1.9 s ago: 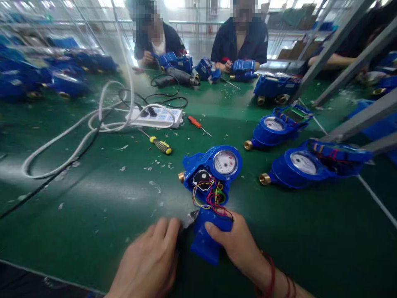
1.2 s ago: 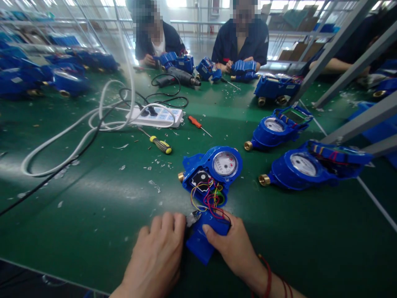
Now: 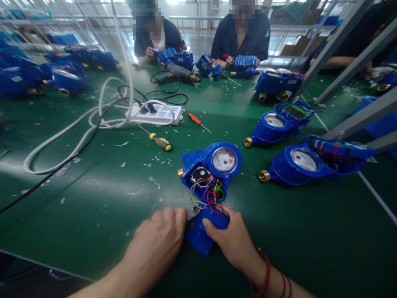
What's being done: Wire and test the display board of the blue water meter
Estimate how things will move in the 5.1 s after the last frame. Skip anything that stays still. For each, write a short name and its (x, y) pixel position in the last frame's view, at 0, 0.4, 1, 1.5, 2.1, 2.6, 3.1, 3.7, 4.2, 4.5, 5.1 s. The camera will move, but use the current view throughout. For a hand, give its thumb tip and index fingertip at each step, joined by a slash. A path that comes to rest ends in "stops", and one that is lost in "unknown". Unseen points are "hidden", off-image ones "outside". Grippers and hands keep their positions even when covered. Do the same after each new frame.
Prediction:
blue display board module: (207, 229) (208, 230) (209, 231) (208, 230) (209, 231) (208, 232) (208, 232) (209, 233) (210, 234) (212, 237) (212, 236)
blue-handled cutting pliers: (190, 214) (190, 213) (188, 216) (191, 214) (189, 213) (188, 215) (183, 226) (166, 214) hidden hidden hidden
left hand: (167, 224)/(174, 225) (167, 219)/(175, 215) (167, 236)/(176, 216) (166, 234)/(177, 225) (170, 219)/(176, 219) (162, 227)/(176, 221) (176, 243)/(190, 234) (145, 231)/(163, 210) (193, 214)/(200, 210) (202, 209)/(204, 214) (195, 208)/(192, 218)
right hand: (205, 220)/(205, 217) (206, 221)/(206, 215) (206, 221)/(206, 210) (206, 222)/(206, 213) (206, 223)/(205, 211) (205, 224)/(205, 213) (205, 225)/(203, 215) (205, 227)/(204, 214) (206, 227)/(204, 216) (208, 231)/(204, 223) (208, 230)/(204, 223)

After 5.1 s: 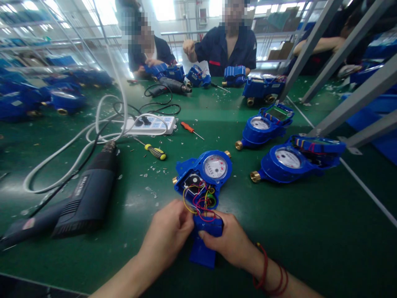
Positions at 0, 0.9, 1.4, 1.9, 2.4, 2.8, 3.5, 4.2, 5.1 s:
blue display board module: (207, 239) (197, 239) (197, 241) (200, 243) (201, 243) (201, 247) (199, 236) (197, 237) (196, 242)
blue-handled cutting pliers: hidden (164, 229) (174, 226) (181, 219) (184, 220) (184, 218) (177, 230) (182, 228) (178, 230)
left hand: (189, 213)/(186, 224) (155, 238)/(156, 216) (150, 243)/(175, 215) (153, 222)/(179, 210) (156, 223)/(176, 212) (153, 227)/(177, 214) (155, 250)/(172, 226) (149, 269)/(169, 243) (154, 248)/(176, 220)
right hand: (202, 234)/(198, 227) (200, 236)/(198, 219) (199, 235)/(197, 221) (201, 236)/(196, 224) (204, 237)/(199, 228) (204, 239)/(196, 225) (202, 233)/(197, 219) (198, 233)/(198, 218) (195, 233)/(192, 228)

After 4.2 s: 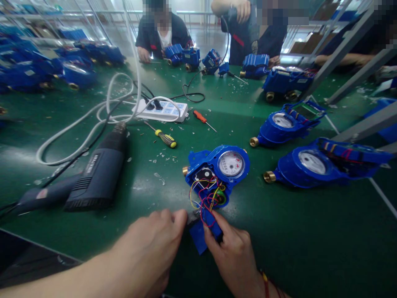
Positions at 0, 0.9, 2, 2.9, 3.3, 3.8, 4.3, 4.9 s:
blue display board module: (205, 229) (205, 235) (205, 239) (205, 235) (207, 230) (203, 230) stops
blue-handled cutting pliers: (190, 219) (187, 220) (197, 214) (171, 214) (167, 227) (182, 225) (185, 219) (184, 217)
left hand: (157, 254)/(176, 231) (163, 235)/(185, 210) (177, 211)/(188, 206) (147, 225)/(168, 205) (154, 242)/(171, 215) (175, 237)/(182, 211) (159, 237)/(181, 215) (156, 236)/(180, 214)
right hand: (207, 226)/(207, 211) (205, 225)/(201, 220) (206, 228)/(205, 226) (206, 228)/(202, 219) (208, 229)/(204, 214) (210, 232)/(207, 218) stops

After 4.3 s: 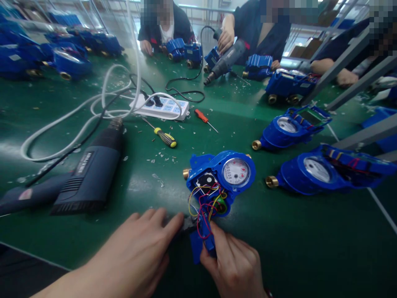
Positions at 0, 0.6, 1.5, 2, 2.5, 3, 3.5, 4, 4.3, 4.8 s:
blue-handled cutting pliers: (185, 225) (185, 223) (184, 220) (180, 230) (183, 225) (166, 225) (181, 228) (185, 219) stops
left hand: (158, 246)/(181, 221) (155, 245)/(180, 220) (153, 231)/(180, 211) (166, 242)/(184, 222) (168, 231)/(183, 213) (160, 224)/(168, 206) (162, 245)/(182, 221) (158, 230)/(182, 216) (160, 222)/(184, 212) (159, 222)/(184, 208)

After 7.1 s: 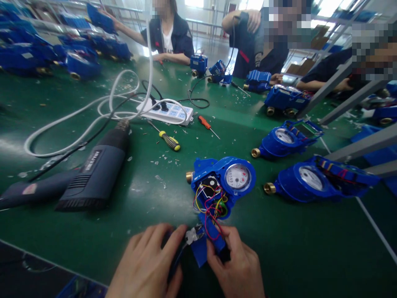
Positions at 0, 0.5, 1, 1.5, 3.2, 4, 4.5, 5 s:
blue-handled cutting pliers: (185, 242) (187, 238) (187, 231) (190, 230) (193, 224) (140, 208) stops
left hand: (170, 260)/(187, 230) (169, 257)/(187, 229) (162, 252)/(185, 231) (160, 261)/(185, 226) (167, 240)/(187, 222) (192, 230)/(201, 219) (202, 219)/(204, 226) (184, 209)/(187, 203)
right hand: (215, 241)/(213, 233) (212, 244)/(212, 225) (209, 245)/(210, 224) (212, 239)/(212, 238) (213, 237)/(211, 241) (214, 238)/(214, 240) stops

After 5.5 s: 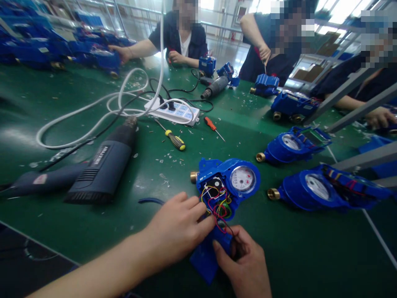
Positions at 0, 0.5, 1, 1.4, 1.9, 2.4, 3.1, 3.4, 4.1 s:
blue display board module: (211, 250) (214, 250) (211, 253) (209, 254) (201, 234) (202, 236) (214, 246) (225, 247) (232, 250)
left hand: (208, 223)/(209, 224) (205, 216)/(204, 220) (179, 213)/(186, 202) (189, 222)/(197, 218) (188, 239)/(192, 235) (193, 246)/(195, 231) unknown
right hand: (214, 242)/(217, 242) (215, 241)/(219, 239) (218, 240)/(218, 230) (218, 242)/(218, 230) (238, 230)/(226, 229) (215, 243)/(208, 240) (233, 237)/(222, 241) (244, 252)/(230, 233) (236, 249)/(232, 233)

